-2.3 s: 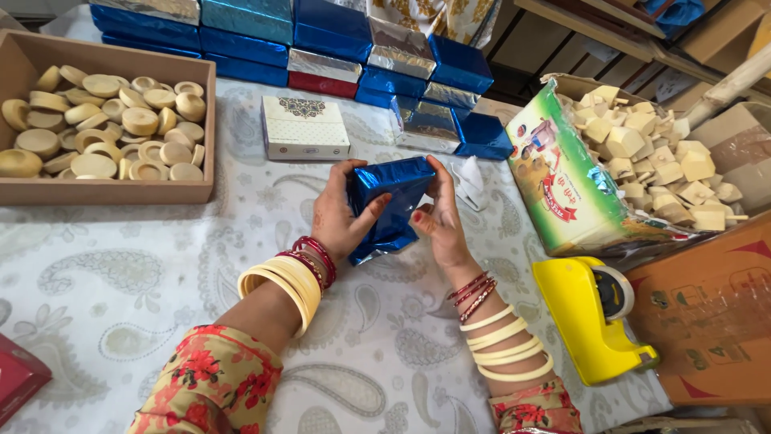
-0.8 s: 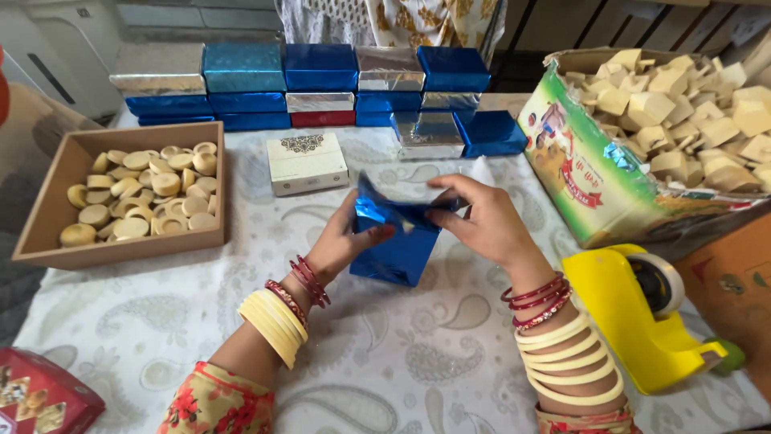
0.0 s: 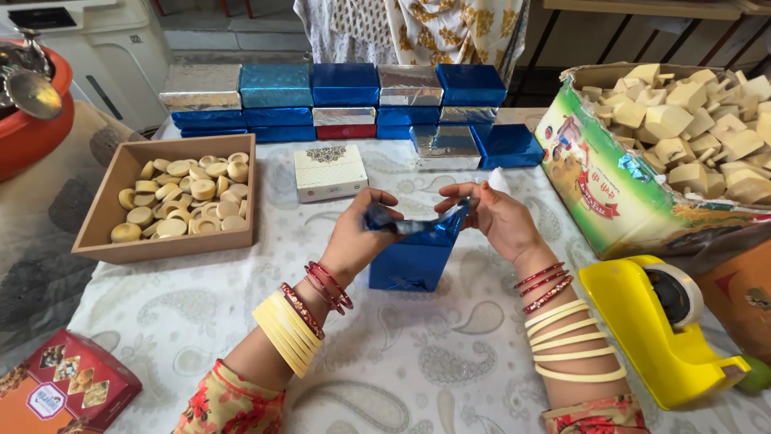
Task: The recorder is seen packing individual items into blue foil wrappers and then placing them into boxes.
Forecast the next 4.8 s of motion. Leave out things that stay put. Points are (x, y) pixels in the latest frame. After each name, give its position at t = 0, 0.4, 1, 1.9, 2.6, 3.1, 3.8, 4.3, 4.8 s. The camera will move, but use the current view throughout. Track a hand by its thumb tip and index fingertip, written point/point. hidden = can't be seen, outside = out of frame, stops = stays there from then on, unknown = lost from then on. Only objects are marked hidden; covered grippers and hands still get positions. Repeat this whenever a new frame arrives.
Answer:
blue foil-wrapped box: (412, 250) (403, 246) (405, 256) (396, 268) (391, 265) (400, 260) (407, 251) (413, 250) (403, 241)
left hand: (403, 234)/(395, 207) (401, 219)/(384, 202) (405, 224)/(393, 200) (405, 231)/(411, 224) (398, 205)/(399, 201) (408, 227)/(405, 207) (402, 252)/(406, 200) (398, 223)/(400, 194) (397, 225)/(383, 195)
right hand: (485, 183)/(444, 194) (449, 223)/(426, 220) (420, 240)/(408, 220) (406, 266)/(400, 252) (404, 265)/(397, 250) (435, 234)/(410, 204) (437, 218)/(440, 226) (428, 225)/(432, 192) (489, 189)/(466, 165)

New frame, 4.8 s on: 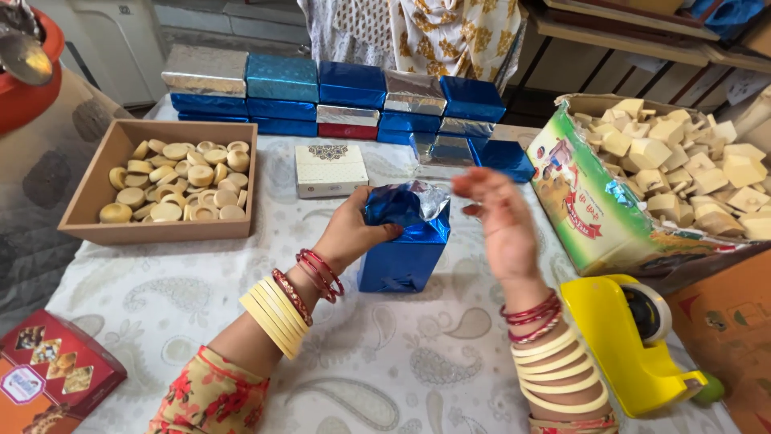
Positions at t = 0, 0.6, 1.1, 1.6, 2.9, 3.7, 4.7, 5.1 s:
blue foil-wrapped box: (404, 244) (397, 252) (393, 260) stops
left hand: (399, 227)/(387, 196) (398, 232)/(387, 210) (391, 225)/(405, 197) (399, 236)/(407, 202) (411, 257)/(385, 229) (392, 229)/(394, 227) (396, 216)/(392, 207) (397, 243)/(391, 185)
right hand: (497, 198)/(475, 173) (419, 237)/(408, 218) (414, 250)/(401, 225) (411, 258)/(395, 233) (427, 240)/(404, 230) (419, 245)/(399, 231) (408, 248)/(398, 231) (410, 243)/(400, 232)

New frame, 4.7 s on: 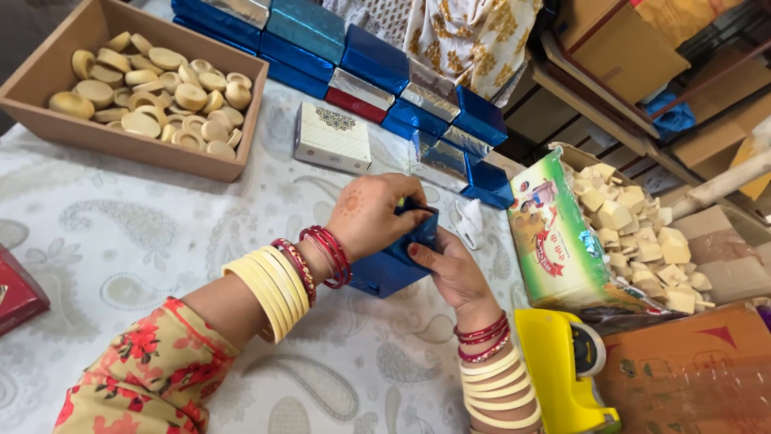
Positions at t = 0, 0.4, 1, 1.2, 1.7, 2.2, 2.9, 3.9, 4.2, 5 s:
blue foil-wrapped box: (393, 258) (386, 258) (390, 260) (378, 250) (379, 247) (377, 252) (395, 260) (434, 282) (433, 289) (433, 270)
left hand: (421, 214)/(418, 203) (419, 241)/(431, 182) (419, 224)/(422, 211) (403, 166)/(407, 160) (356, 212)/(373, 207) (378, 234)/(391, 221) (407, 249)/(413, 209) (433, 284)/(445, 228) (432, 287)/(445, 221) (435, 273)/(437, 211)
right hand: (415, 247)/(404, 227) (415, 242)/(404, 229) (418, 241)/(413, 220) (414, 238)/(408, 218) (413, 240)/(407, 219) (410, 238)/(405, 219) (416, 247)/(419, 230) (499, 269)/(520, 261) (444, 271)/(446, 250) (451, 268)/(451, 262)

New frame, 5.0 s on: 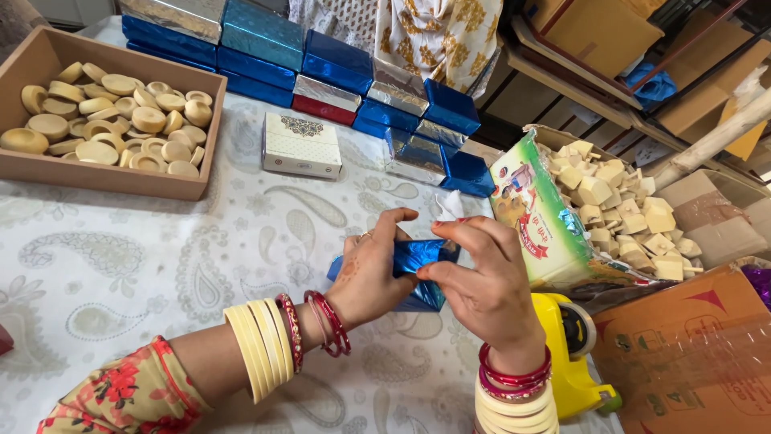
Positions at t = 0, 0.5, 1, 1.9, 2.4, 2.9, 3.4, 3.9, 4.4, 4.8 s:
blue foil-wrapped box: (412, 275) (402, 269) (406, 267) (394, 266) (385, 263) (389, 259) (389, 259) (383, 253) (373, 246) (368, 241)
left hand: (417, 276)/(412, 214) (408, 254)/(396, 205) (401, 253)/(403, 210) (395, 239)/(394, 202) (388, 236)/(392, 208) (383, 244)/(398, 233) (400, 253)/(392, 233) (388, 235)/(379, 203) (381, 240)/(369, 199) (377, 235)/(364, 200)
right hand: (428, 273)/(426, 267) (424, 253)/(422, 245) (429, 258)/(418, 248) (413, 288)/(420, 235) (411, 260)/(408, 230) (408, 251)/(407, 234) (406, 248)/(408, 247) (423, 244)/(416, 227) (386, 237)/(403, 197) (382, 234)/(410, 194)

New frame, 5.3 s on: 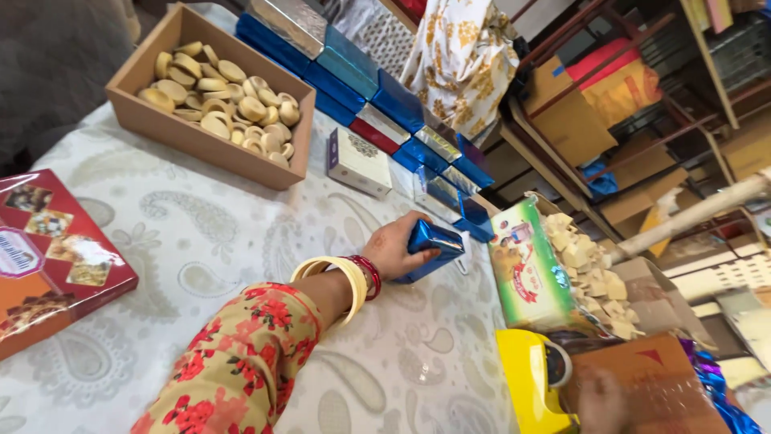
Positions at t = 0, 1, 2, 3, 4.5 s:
left hand: (434, 253)/(425, 220) (438, 256)/(424, 226) (434, 249)/(419, 220) (436, 258)/(427, 228) (388, 197)/(382, 180)
right hand: (580, 370)/(582, 369) (598, 414)/(618, 402) (604, 428)/(642, 408) (446, 255)/(494, 228) (435, 260)/(444, 232)

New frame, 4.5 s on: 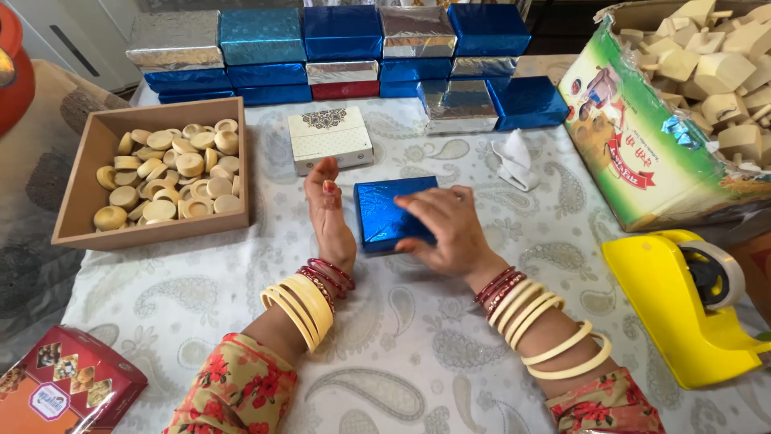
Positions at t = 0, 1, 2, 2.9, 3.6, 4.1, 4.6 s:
blue foil-wrapped box: (396, 213) (396, 214) (386, 180) (311, 133) (402, 105) (370, 107) (380, 112)
white patterned box: (330, 137) (330, 137) (330, 137) (330, 137) (330, 137) (284, 126) (281, 130)
left hand: (326, 185)/(326, 159) (358, 194)/(356, 160) (362, 190)/(338, 157) (305, 162)/(260, 128) (387, 139)/(376, 105) (352, 127)/(349, 105) (350, 138)/(347, 115)
right hand: (403, 235)/(407, 192) (428, 188)/(432, 166) (418, 193)/(432, 159) (409, 210)/(413, 179) (401, 216)/(402, 188) (405, 216)/(403, 193) (404, 219)/(401, 196)

